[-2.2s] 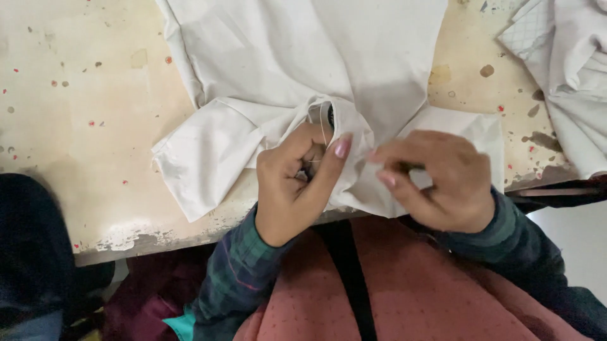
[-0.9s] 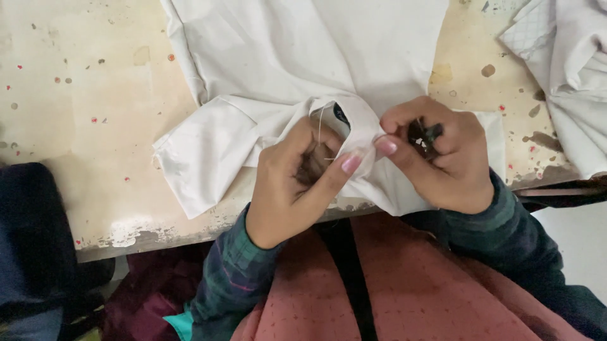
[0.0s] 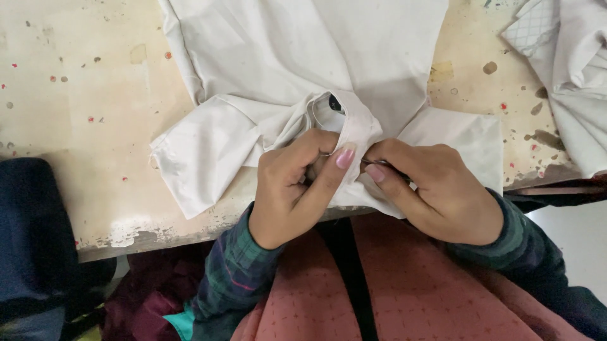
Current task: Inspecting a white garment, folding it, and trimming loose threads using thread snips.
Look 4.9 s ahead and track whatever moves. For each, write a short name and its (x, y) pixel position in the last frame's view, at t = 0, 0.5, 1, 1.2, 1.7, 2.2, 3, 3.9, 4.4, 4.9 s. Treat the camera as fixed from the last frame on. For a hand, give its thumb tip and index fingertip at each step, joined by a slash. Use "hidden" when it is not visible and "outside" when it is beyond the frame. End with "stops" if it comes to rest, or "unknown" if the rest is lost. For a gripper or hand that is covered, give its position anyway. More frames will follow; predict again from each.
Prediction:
black thread snips: (396, 171) (394, 173) (376, 196) (384, 208) (396, 170) (395, 170) (449, 132) (401, 150) (391, 198) (388, 199)
left hand: (345, 153)/(333, 170) (347, 152)/(337, 170) (348, 144)/(337, 169) (344, 144)/(330, 169) (350, 158)/(346, 166) (351, 156)/(346, 164) (348, 150)/(338, 171) (350, 152)/(328, 175) (352, 150)/(330, 175) (354, 150)/(336, 175)
right hand: (376, 170)/(369, 172) (373, 170)/(370, 174) (361, 195)/(357, 194) (375, 206)/(359, 200) (381, 168)/(376, 174) (384, 166)/(377, 169) (419, 122)/(423, 119) (374, 155)/(377, 144) (367, 194)/(363, 191) (364, 196)/(364, 191)

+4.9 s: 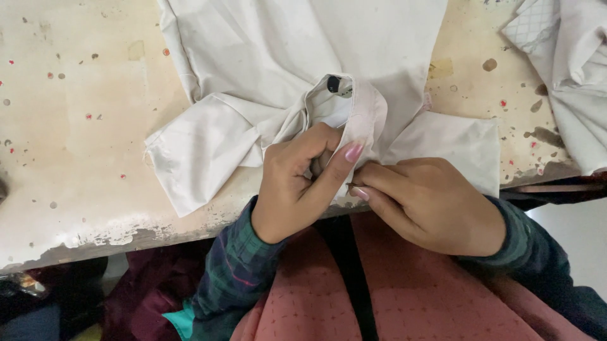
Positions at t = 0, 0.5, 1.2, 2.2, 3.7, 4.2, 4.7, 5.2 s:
black thread snips: (387, 196) (387, 196) (385, 197) (391, 200) (376, 197) (393, 196) (354, 225) (395, 205)
left hand: (353, 147)/(334, 172) (352, 147)/(331, 172) (352, 149)/(341, 171) (354, 157)/(333, 180) (351, 155)/(327, 182) (351, 155)/(335, 180) (351, 154)/(332, 182) (347, 150)/(333, 177)
right hand: (363, 193)/(363, 189) (364, 193)/(360, 188) (362, 195)/(358, 195) (367, 197)/(359, 183) (383, 170)/(376, 178) (359, 188)/(363, 188) (352, 209)/(357, 196) (356, 191)/(361, 185)

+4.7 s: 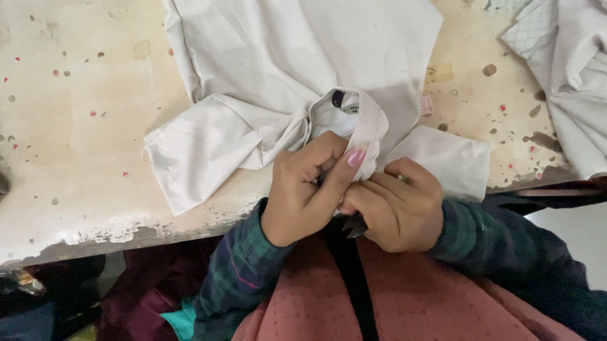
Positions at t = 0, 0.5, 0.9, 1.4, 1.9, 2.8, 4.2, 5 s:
black thread snips: (358, 224) (399, 204) (374, 201) (459, 144) (399, 183) (399, 175) (399, 186) (400, 186)
left hand: (356, 152)/(338, 180) (353, 148)/(338, 175) (352, 146)/(338, 176) (353, 145)/(340, 173) (355, 149)/(350, 158) (358, 155)/(352, 163) stops
right hand: (356, 207)/(361, 196) (360, 190)/(365, 184) (384, 175)/(369, 184) (430, 132)/(433, 136) (382, 185)/(372, 183) (384, 176)/(377, 180) (382, 188)/(376, 187) (382, 188)/(378, 188)

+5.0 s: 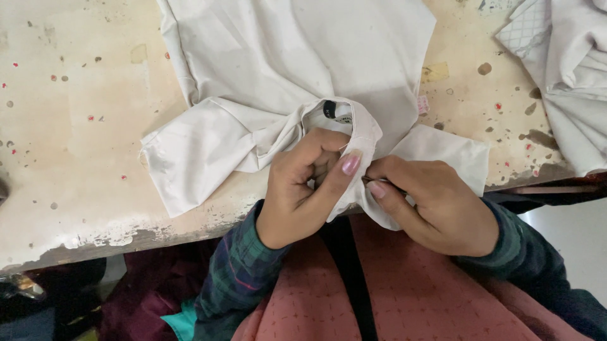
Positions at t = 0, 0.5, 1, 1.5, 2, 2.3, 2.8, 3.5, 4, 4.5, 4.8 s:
black thread snips: (395, 188) (444, 174) (389, 195) (390, 194) (387, 197) (371, 203) (378, 226) (392, 193) (429, 190) (391, 196) (395, 210)
left hand: (353, 157)/(347, 165) (347, 156)/(338, 167) (349, 156)/(345, 164) (348, 156)/(345, 164) (350, 157)/(349, 163) (355, 159)/(352, 167) (351, 151)/(342, 164) (352, 151)/(342, 166) (340, 154)/(334, 167) (350, 160)/(342, 167) (351, 165)/(343, 165)
right hand: (377, 189)/(373, 190) (426, 173)/(411, 177) (371, 194)/(362, 189) (370, 193)/(361, 187) (370, 194)/(363, 192) (368, 187)/(362, 180) (367, 221)/(367, 212) (378, 169)/(381, 173) (391, 192)/(393, 192) (374, 199)/(362, 201) (372, 203)/(364, 202)

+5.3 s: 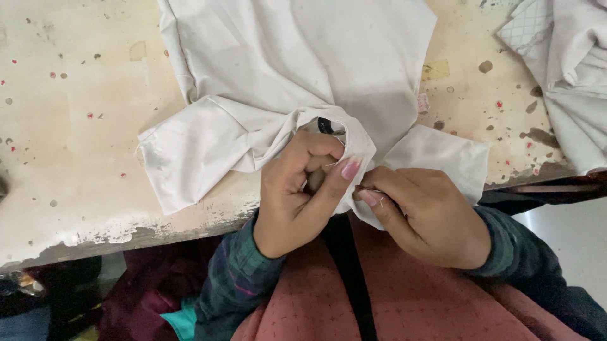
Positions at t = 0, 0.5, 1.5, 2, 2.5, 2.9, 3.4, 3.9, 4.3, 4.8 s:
black thread snips: (385, 196) (384, 195) (395, 195) (409, 186) (389, 199) (435, 158) (395, 188) (423, 157) (429, 168) (424, 138)
left hand: (350, 161)/(344, 163) (352, 161)/(345, 163) (353, 158)/(342, 164) (351, 157)/(340, 163) (354, 158)/(344, 163) (350, 155)/(339, 160) (353, 155)/(342, 161) (348, 151)/(339, 157) (350, 150)/(342, 154) (340, 147)/(344, 155)
right hand: (369, 197)/(361, 193) (370, 195)/(361, 188) (373, 178)/(370, 184) (373, 180)/(374, 175) (390, 170)/(377, 188) (407, 147)/(411, 145) (376, 176)/(370, 183) (399, 151)/(399, 148) (398, 157)/(376, 161) (383, 136)/(389, 147)

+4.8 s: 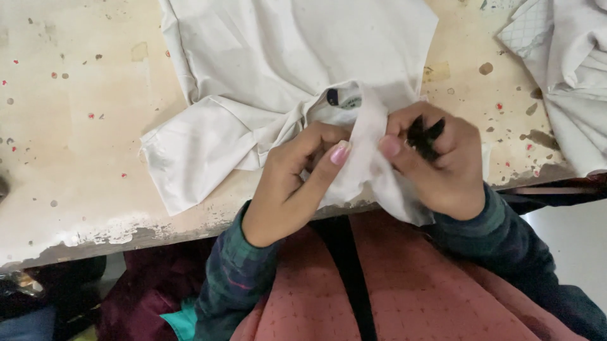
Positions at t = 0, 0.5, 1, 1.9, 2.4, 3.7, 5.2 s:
black thread snips: (424, 140) (439, 91) (433, 84) (383, 197) (383, 196) (378, 191) (408, 174)
left hand: (340, 148)/(344, 157) (342, 163)/(344, 166) (346, 153)/(341, 169) (356, 148)/(342, 181) (356, 147)/(349, 177) (353, 140)/(334, 181) (360, 160)/(368, 159)
right hand: (383, 137)/(389, 148) (415, 77)/(417, 97) (407, 70)/(405, 82) (368, 198)/(361, 201) (365, 196)/(356, 190) (363, 187)/(358, 193) (393, 172)/(388, 175)

